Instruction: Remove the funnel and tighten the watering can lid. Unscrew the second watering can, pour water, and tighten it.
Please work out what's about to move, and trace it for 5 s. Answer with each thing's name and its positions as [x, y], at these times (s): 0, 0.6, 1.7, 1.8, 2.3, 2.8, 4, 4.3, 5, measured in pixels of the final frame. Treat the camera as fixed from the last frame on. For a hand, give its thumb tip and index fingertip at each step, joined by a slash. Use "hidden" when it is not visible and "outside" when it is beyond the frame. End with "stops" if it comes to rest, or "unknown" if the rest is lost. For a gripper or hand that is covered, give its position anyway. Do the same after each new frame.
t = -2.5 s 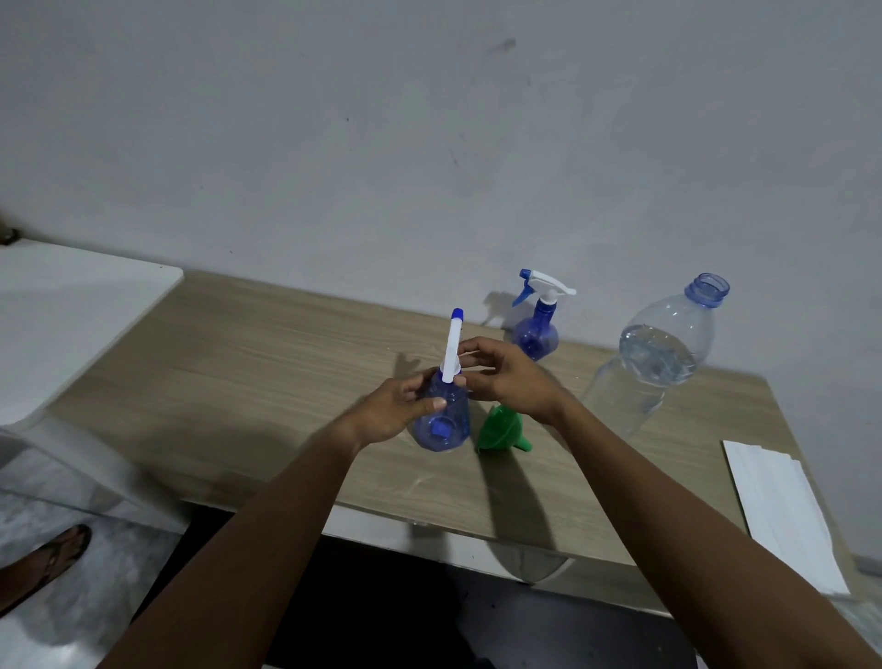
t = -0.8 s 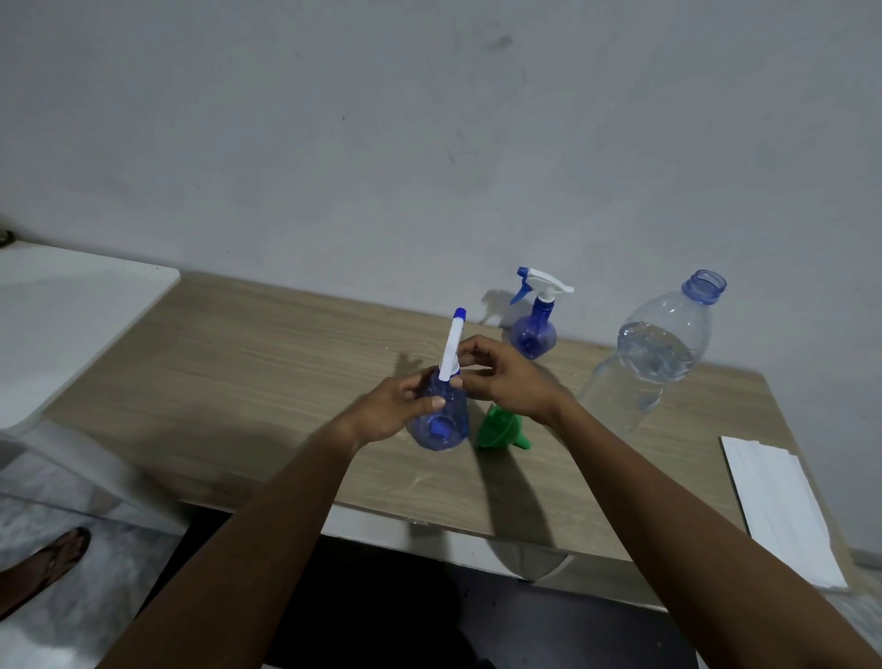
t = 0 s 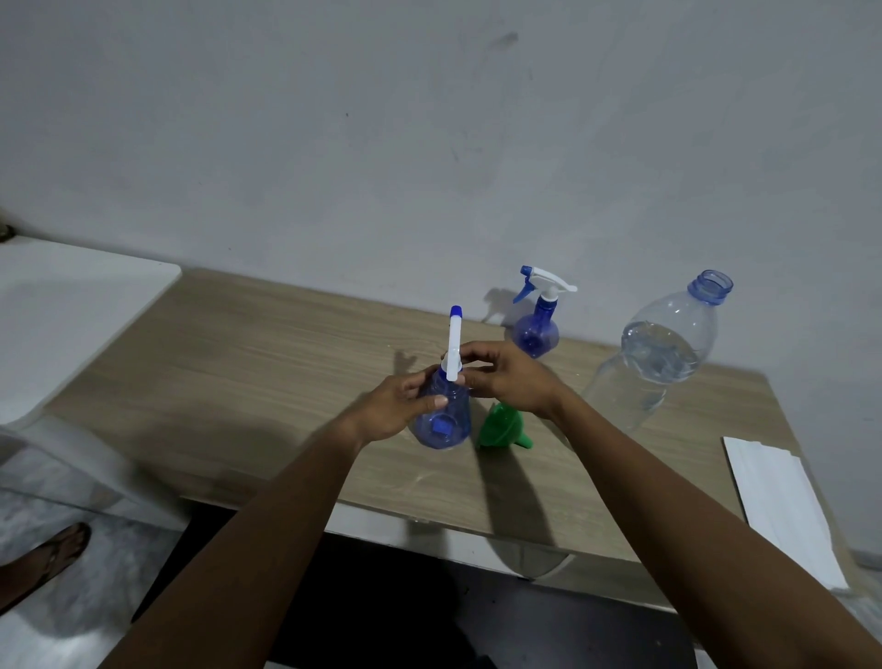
tall blue spray bottle: [441, 414] [442, 424] [406, 494] [401, 493] [388, 497] [406, 423] [470, 299] [466, 297] [456, 309]
white spray head with dark blue trigger: [453, 343] [454, 352] [427, 390] [422, 392] [409, 395] [420, 320] [471, 247] [469, 243] [461, 249]
round blue spray bottle: [536, 334] [536, 334] [536, 334] [536, 334] [536, 334] [536, 334] [523, 333] [500, 337] [434, 436]
white spray head with light blue trigger: [547, 281] [547, 281] [547, 281] [547, 281] [547, 281] [547, 281] [541, 286] [541, 276] [432, 383]
left hand: [443, 402]/[448, 370] [446, 409]/[451, 377] [421, 447]/[417, 455] [417, 450]/[413, 456] [408, 459]/[404, 462] [414, 410]/[425, 397] [485, 310]/[467, 285] [466, 313]/[452, 291] [421, 442]/[426, 404]
right hand: [454, 378]/[444, 363] [450, 390]/[466, 346] [417, 399]/[413, 408] [416, 401]/[413, 414] [407, 404]/[408, 420] [428, 352]/[435, 355] [533, 314]/[546, 308] [518, 310]/[532, 299] [428, 416]/[438, 392]

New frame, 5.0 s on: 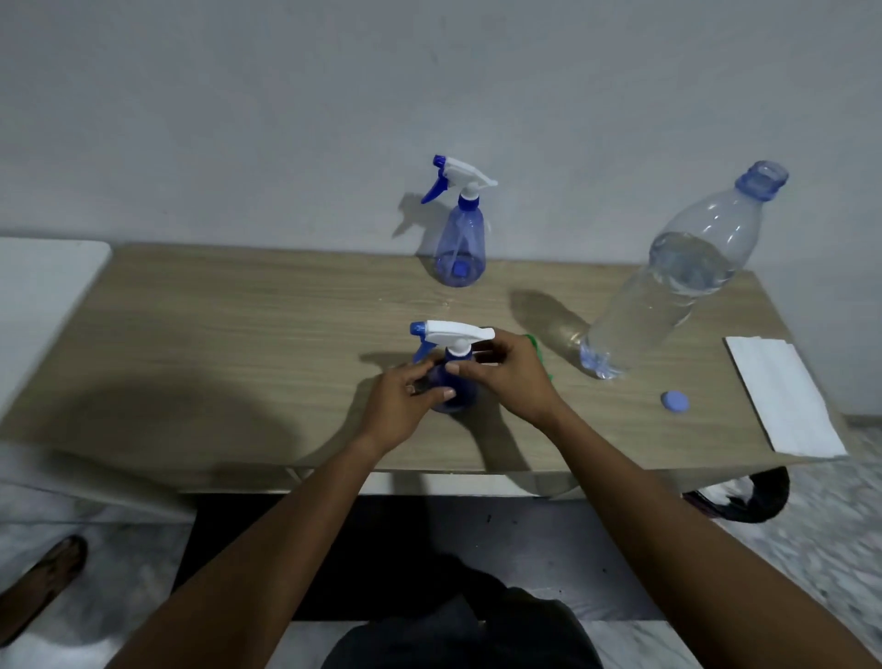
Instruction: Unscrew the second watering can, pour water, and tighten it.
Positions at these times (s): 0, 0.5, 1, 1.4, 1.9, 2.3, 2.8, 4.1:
right hand: [452, 369]/[456, 343] [460, 364]/[459, 350] [449, 363]/[476, 358] [452, 370]/[457, 335] [461, 367]/[454, 346] [450, 367]/[469, 355] [441, 370]/[464, 349] [444, 370]/[459, 347]

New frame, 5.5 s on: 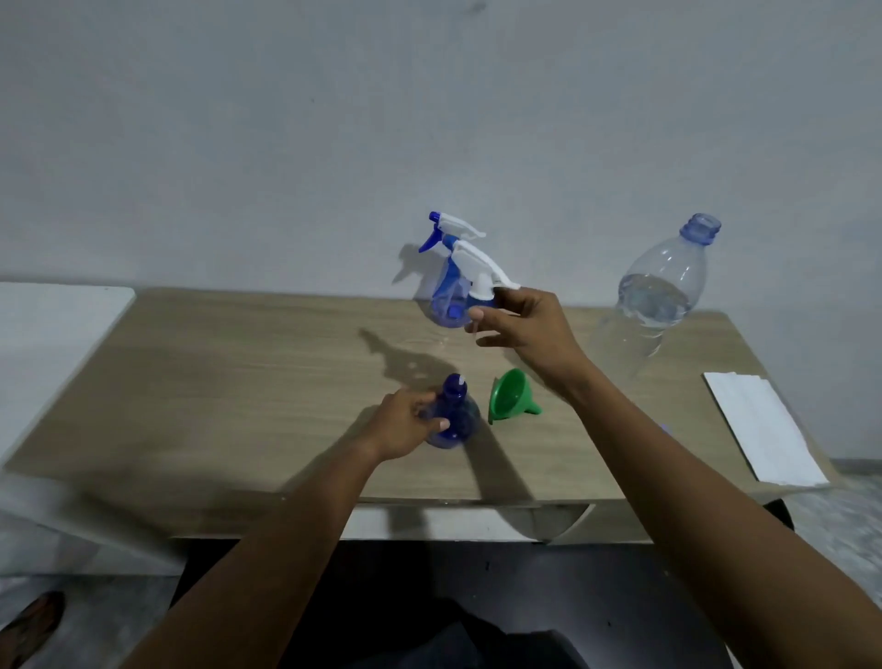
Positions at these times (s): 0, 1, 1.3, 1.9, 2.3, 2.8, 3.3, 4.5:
round blue spray bottle: [452, 417] [464, 414] [465, 415] [470, 413] [468, 415] [505, 420] [522, 424] [530, 407]
white spray head with light blue trigger: [480, 270] [475, 348] [473, 357] stops
green plastic funnel: [511, 396] [511, 396] [511, 396] [524, 403] [522, 404] [565, 342] [549, 359] [529, 357]
left hand: [446, 425]/[452, 409] [461, 423]/[461, 407] [462, 425]/[460, 407] [474, 421]/[472, 410] [468, 421]/[466, 411] [510, 426]/[507, 413] [528, 428]/[521, 409] [530, 409]/[505, 393]
right hand: [474, 313]/[472, 303] [489, 370]/[489, 355] [490, 375]/[492, 361] [504, 437]/[511, 374] [506, 434]/[517, 373] [555, 373]/[565, 323] [554, 386]/[548, 343] [610, 314]/[681, 277]

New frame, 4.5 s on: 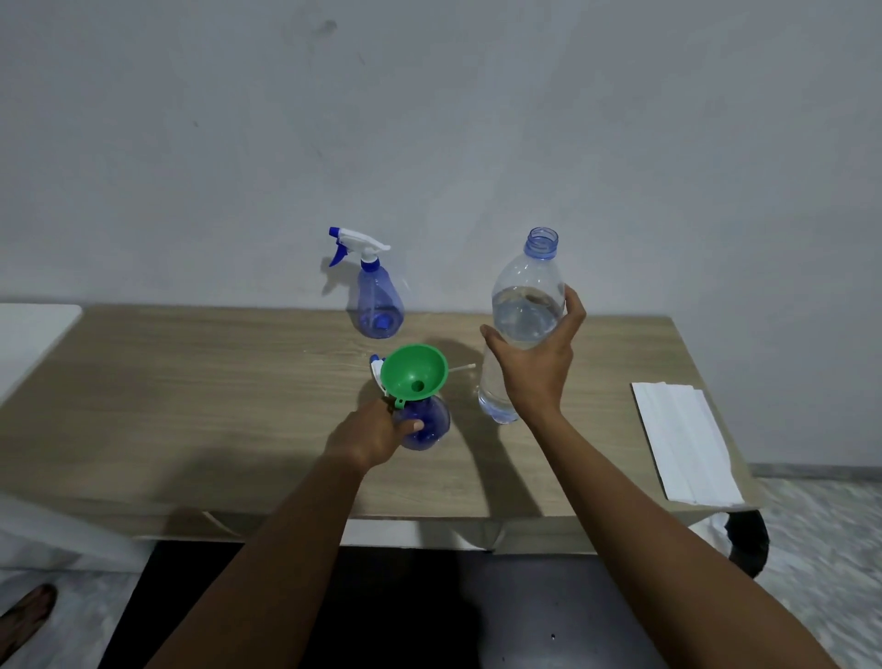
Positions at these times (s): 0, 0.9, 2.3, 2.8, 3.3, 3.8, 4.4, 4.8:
large clear plastic water bottle: [521, 328] [525, 359] [529, 475] [540, 482] [548, 483] [557, 481] stops
right hand: [484, 330]/[558, 290] [491, 344]/[547, 292] [485, 450]/[471, 395] [482, 458]/[465, 405] [485, 459]/[472, 414] [486, 454]/[478, 416] stops

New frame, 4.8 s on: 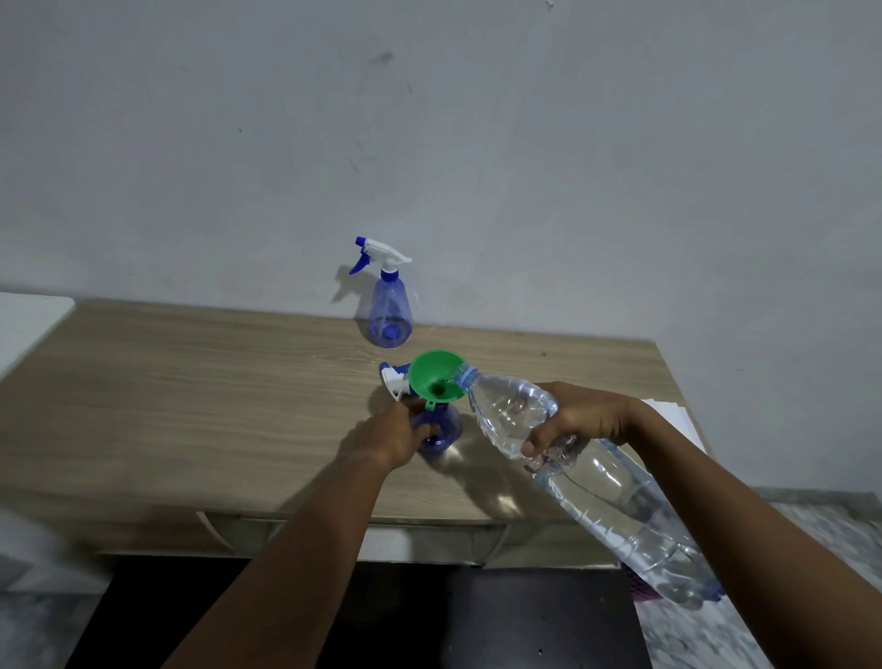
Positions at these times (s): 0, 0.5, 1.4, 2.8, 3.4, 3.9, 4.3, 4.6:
round blue spray bottle: [438, 429] [438, 429] [439, 430] [438, 428] [432, 453] [432, 453] [432, 452] [421, 436]
green plastic funnel: [437, 377] [437, 377] [437, 377] [437, 377] [436, 399] [438, 399] [439, 395] [463, 355]
large clear plastic water bottle: [584, 477] [586, 478] [581, 476] [553, 332] stops
left hand: [437, 427]/[427, 406] [437, 428]/[430, 406] [435, 427]/[427, 407] [440, 427]/[428, 422] [434, 449]/[427, 437] [434, 451]/[433, 431] [436, 451]/[436, 431] [418, 438]/[418, 428]
right hand: [523, 450]/[505, 416] [525, 451]/[511, 422] [526, 451]/[505, 411] [529, 356]/[588, 328] [444, 444]/[451, 379] [442, 437]/[448, 385] [445, 431]/[449, 384] [460, 391]/[474, 348]

